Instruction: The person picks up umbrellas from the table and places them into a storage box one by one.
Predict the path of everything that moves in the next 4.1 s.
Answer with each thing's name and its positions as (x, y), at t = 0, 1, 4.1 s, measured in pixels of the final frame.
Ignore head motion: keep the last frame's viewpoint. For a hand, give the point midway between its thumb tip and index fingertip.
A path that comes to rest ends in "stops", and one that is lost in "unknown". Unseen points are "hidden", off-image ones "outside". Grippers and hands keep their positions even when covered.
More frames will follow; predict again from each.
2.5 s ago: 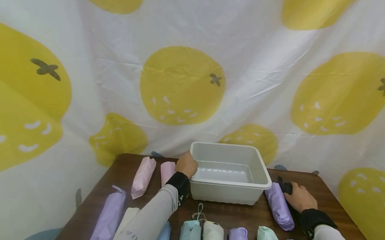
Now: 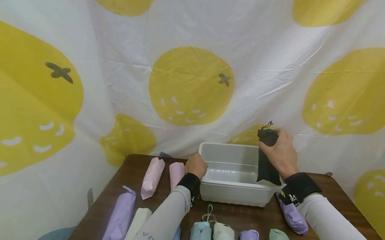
black folded umbrella: (267, 160) (254, 170) (250, 176)
right hand: (259, 135) (247, 157) unknown

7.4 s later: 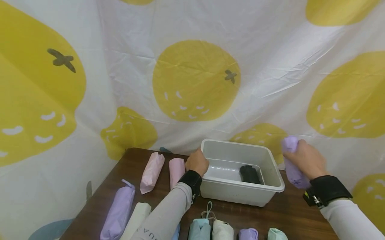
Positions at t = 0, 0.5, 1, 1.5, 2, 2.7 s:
purple folded umbrella: (294, 163) (281, 160) (266, 160) (255, 164) (250, 166) (243, 167)
right hand: (280, 149) (267, 145) (256, 146) (249, 150) (245, 155) (239, 158)

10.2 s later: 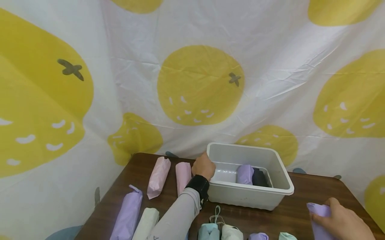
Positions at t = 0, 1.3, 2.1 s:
purple folded umbrella: (321, 225) (287, 176) hidden
right hand: (308, 205) (272, 147) unknown

